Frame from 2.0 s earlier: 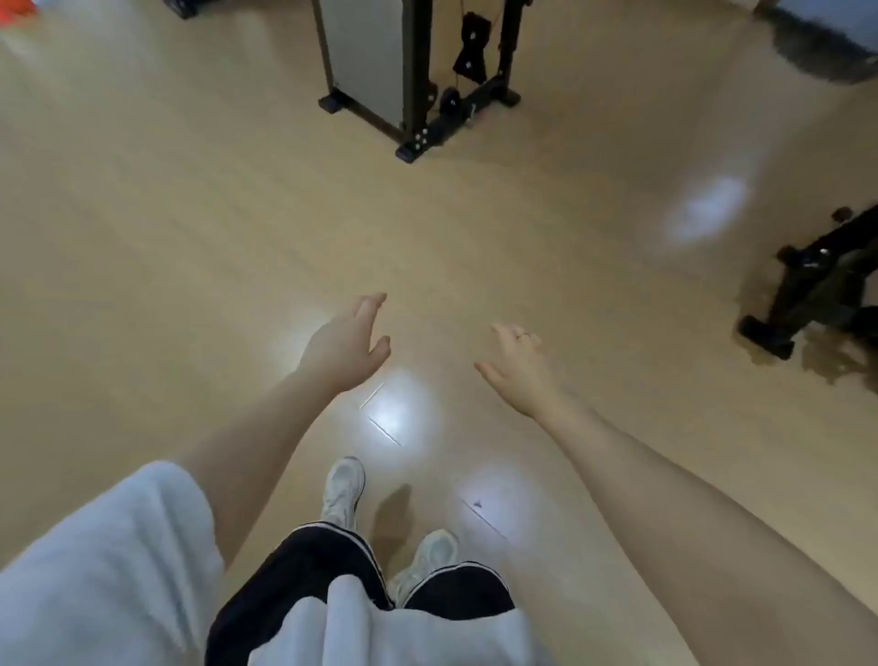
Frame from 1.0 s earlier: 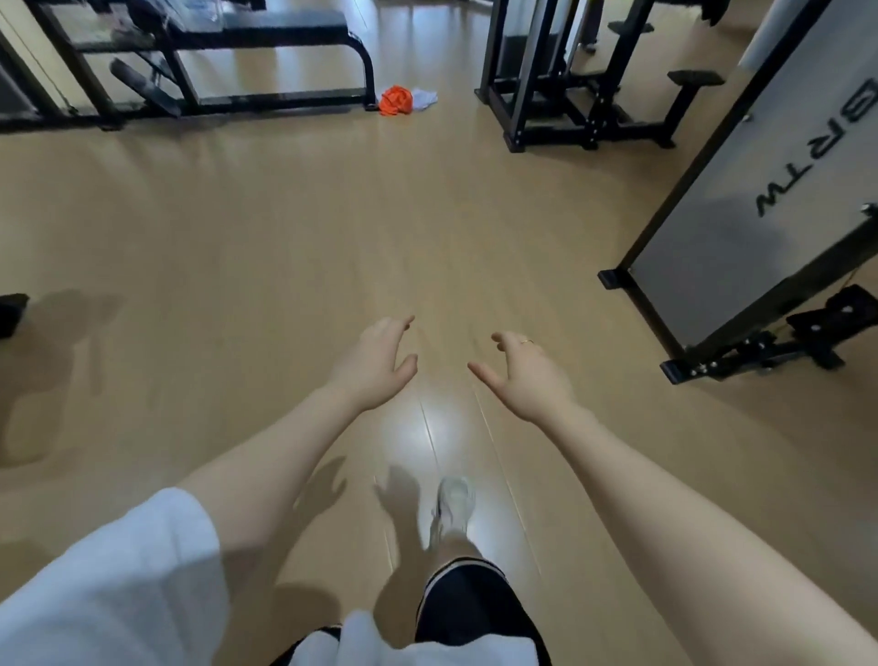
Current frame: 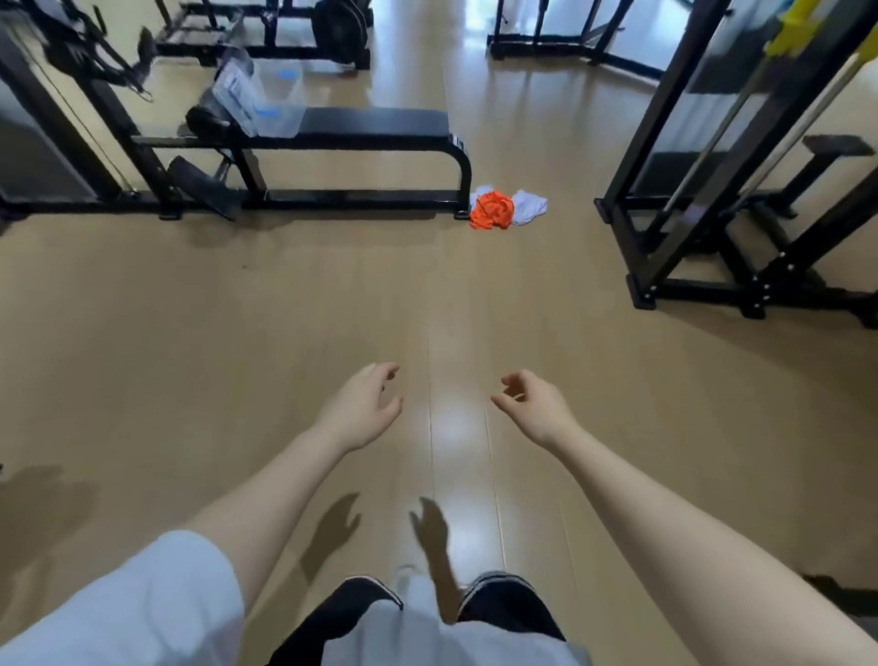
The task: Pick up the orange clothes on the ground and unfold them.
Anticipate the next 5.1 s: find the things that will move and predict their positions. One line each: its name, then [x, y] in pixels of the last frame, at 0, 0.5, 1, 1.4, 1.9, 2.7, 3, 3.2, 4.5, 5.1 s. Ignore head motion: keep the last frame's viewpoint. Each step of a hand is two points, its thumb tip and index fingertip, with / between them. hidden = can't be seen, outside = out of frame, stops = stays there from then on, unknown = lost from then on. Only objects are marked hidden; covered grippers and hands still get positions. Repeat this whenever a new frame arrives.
orange tank top: [491, 210] [491, 210] [491, 210] [491, 210] [491, 210] [494, 201] [507, 146] [518, 97] [556, 14] [545, 26]
left hand: [399, 394]/[396, 363] [486, 179]/[483, 167] [475, 104]/[469, 99] [507, 61]/[507, 65] [513, 102]/[509, 106] [491, 179]/[491, 180] [508, 121]/[508, 120] [518, 75]/[520, 72] outside outside
right hand: [493, 393]/[502, 383] [537, 190]/[542, 194] [519, 110]/[519, 116] [537, 81]/[537, 89] [534, 115]/[535, 119] [506, 188]/[506, 192] [511, 127]/[510, 128] [520, 70]/[519, 64] outside [563, 12]/[569, 6]

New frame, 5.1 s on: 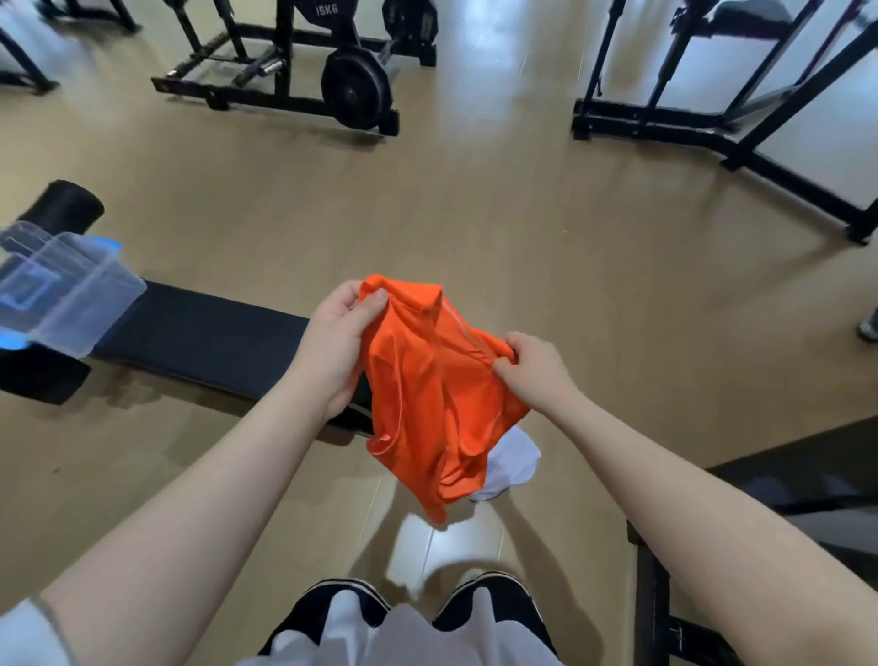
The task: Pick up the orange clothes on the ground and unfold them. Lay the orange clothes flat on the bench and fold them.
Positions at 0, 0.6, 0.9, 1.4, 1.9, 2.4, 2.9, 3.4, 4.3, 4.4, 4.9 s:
orange tank top: [436, 395] [308, 429] [294, 422] [349, 365] [392, 330] [404, 307] [419, 325] [280, 332] [233, 348] [239, 353] [239, 353]
left hand: [387, 289]/[391, 296] [231, 353]/[233, 352] [206, 363]/[212, 364] [258, 339]/[282, 329] [333, 294]/[326, 295] [317, 249]/[329, 255] [368, 304]/[368, 310] [172, 300]/[170, 310] [113, 361]/[99, 372] [129, 365]/[122, 377] [174, 385]/[179, 386]
right hand: [504, 360]/[510, 368] [383, 382]/[396, 353] [374, 401]/[359, 392] [404, 295]/[404, 294] [435, 275]/[433, 279] [474, 224]/[465, 229] [476, 236]/[471, 241] [273, 216]/[275, 222] [177, 280]/[175, 278] [190, 288]/[181, 290] [246, 371]/[239, 373]

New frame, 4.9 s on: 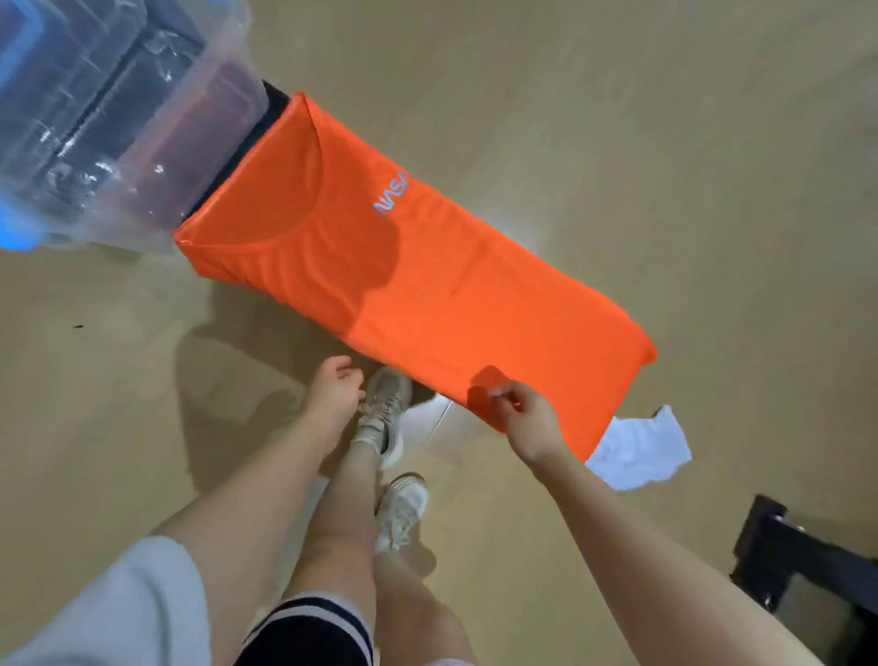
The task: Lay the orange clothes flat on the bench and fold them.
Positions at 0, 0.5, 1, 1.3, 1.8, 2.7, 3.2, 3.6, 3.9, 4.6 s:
orange tank top: [432, 288] [432, 288] [428, 331] [434, 339] [460, 303] [488, 311] [484, 310] [503, 326] [481, 315] [487, 312]
left hand: [355, 373]/[348, 359] [374, 361]/[377, 350] [373, 381]/[378, 377] [341, 401]/[343, 407] [404, 277]/[415, 291] [525, 436]/[521, 415] [519, 453]/[520, 423] [508, 446]/[516, 449] [501, 398]/[502, 361] [514, 275]/[504, 259]
right hand: [501, 400]/[484, 396] [456, 409]/[453, 401] [464, 428]/[459, 420] [501, 481]/[504, 478] [578, 408]/[573, 406] [598, 427]/[608, 437] [604, 436]/[604, 440] [608, 475]/[617, 481] [586, 418]/[590, 392] [595, 319]/[590, 317]

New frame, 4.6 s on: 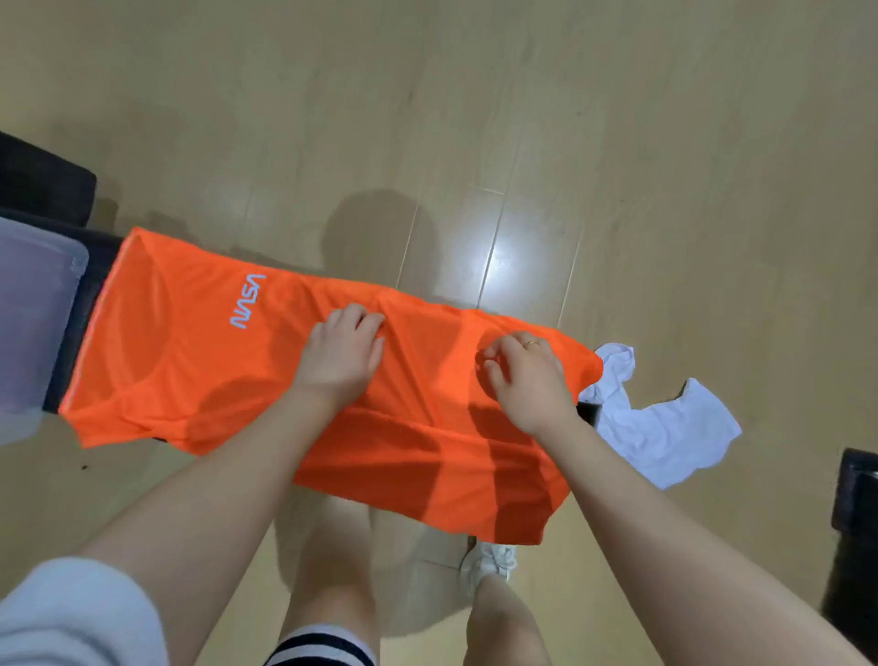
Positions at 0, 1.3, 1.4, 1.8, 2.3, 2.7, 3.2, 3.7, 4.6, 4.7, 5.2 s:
orange tank top: [350, 398] [308, 364] [317, 379] [322, 381] [364, 384] [361, 391] [367, 392] [343, 381] [326, 377] [321, 376] [270, 357]
left hand: [380, 340]/[375, 321] [302, 321]/[322, 316] [298, 365]/[314, 353] [460, 377]/[451, 365] [512, 367]/[510, 356] [483, 444]/[489, 436] [492, 360]/[478, 356] [394, 406]/[399, 371] [160, 257]/[182, 236] [167, 235]/[181, 213] [138, 245]/[144, 242]
right hand: [490, 360]/[490, 355] [481, 365]/[477, 362] [477, 405]/[462, 373] [574, 342]/[561, 329] [571, 341]/[579, 341] [591, 483]/[588, 475] [603, 397]/[610, 415] [548, 427]/[548, 418] [238, 313]/[247, 305] [238, 300]/[254, 293] [245, 348]/[239, 324]

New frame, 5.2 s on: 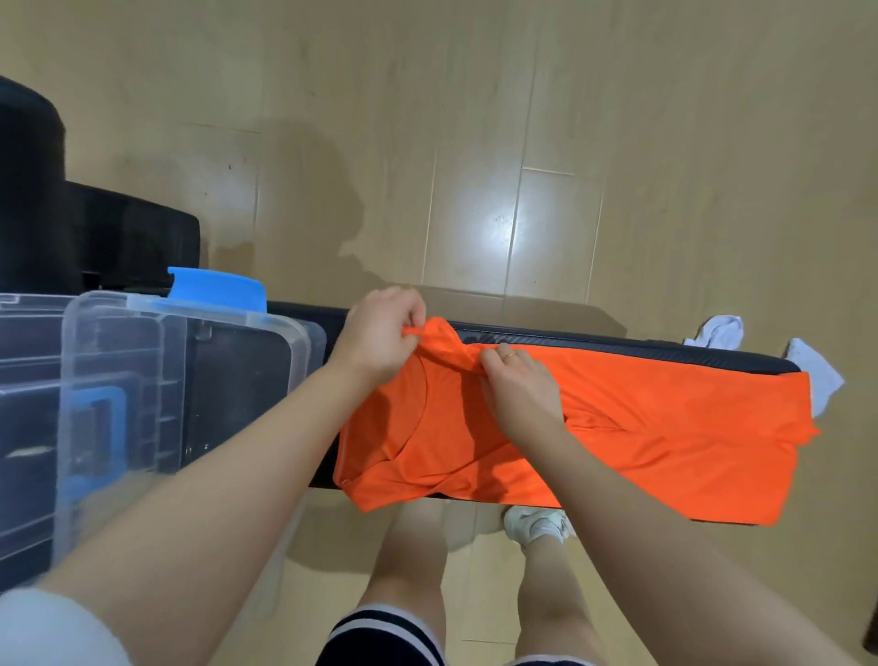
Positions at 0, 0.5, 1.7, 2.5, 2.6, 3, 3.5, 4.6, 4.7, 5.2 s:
orange tank top: [569, 426] [589, 442] [566, 464] [493, 477] [498, 481] [565, 491] [571, 542] [624, 457] [624, 457] [658, 455]
left hand: [413, 333]/[421, 330] [378, 425]/[375, 429] [343, 475]/[357, 464] [334, 460]/[347, 475] [337, 458]/[346, 467] [360, 493]/[349, 494] [331, 517]/[315, 538] [632, 502]/[603, 505] [661, 510]/[635, 509] [769, 501]/[779, 505]
right hand: [492, 406]/[493, 387] [519, 442]/[513, 393] [465, 474]/[461, 447] [377, 394]/[355, 372] [366, 399]/[340, 370] [395, 385]/[385, 383] [361, 371]/[349, 368] [695, 381]/[672, 369] [739, 385]/[715, 372] [796, 393]/[793, 372]

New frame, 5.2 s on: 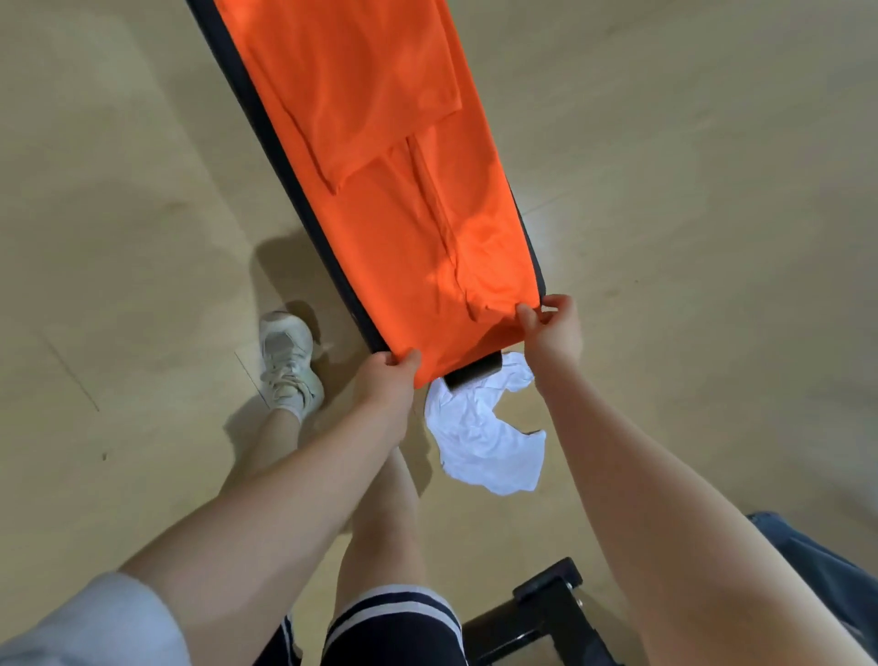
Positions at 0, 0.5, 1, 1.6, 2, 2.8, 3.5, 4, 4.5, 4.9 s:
orange tank top: [391, 172] [399, 139] outside [335, 5] [336, 32] [344, 40] [344, 56] [337, 43] [330, 48] outside
left hand: [414, 344]/[416, 358] [396, 321]/[394, 331] [273, 8]/[269, 5] outside [319, 139]/[313, 170] [282, 134]/[279, 132] outside [321, 128]/[293, 63] [264, 69]/[264, 83] outside
right hand: [524, 303]/[538, 302] [561, 260]/[568, 257] outside outside [462, 103]/[482, 106] [465, 144]/[470, 121] outside [369, 82]/[394, 34] [418, 69]/[421, 78] outside

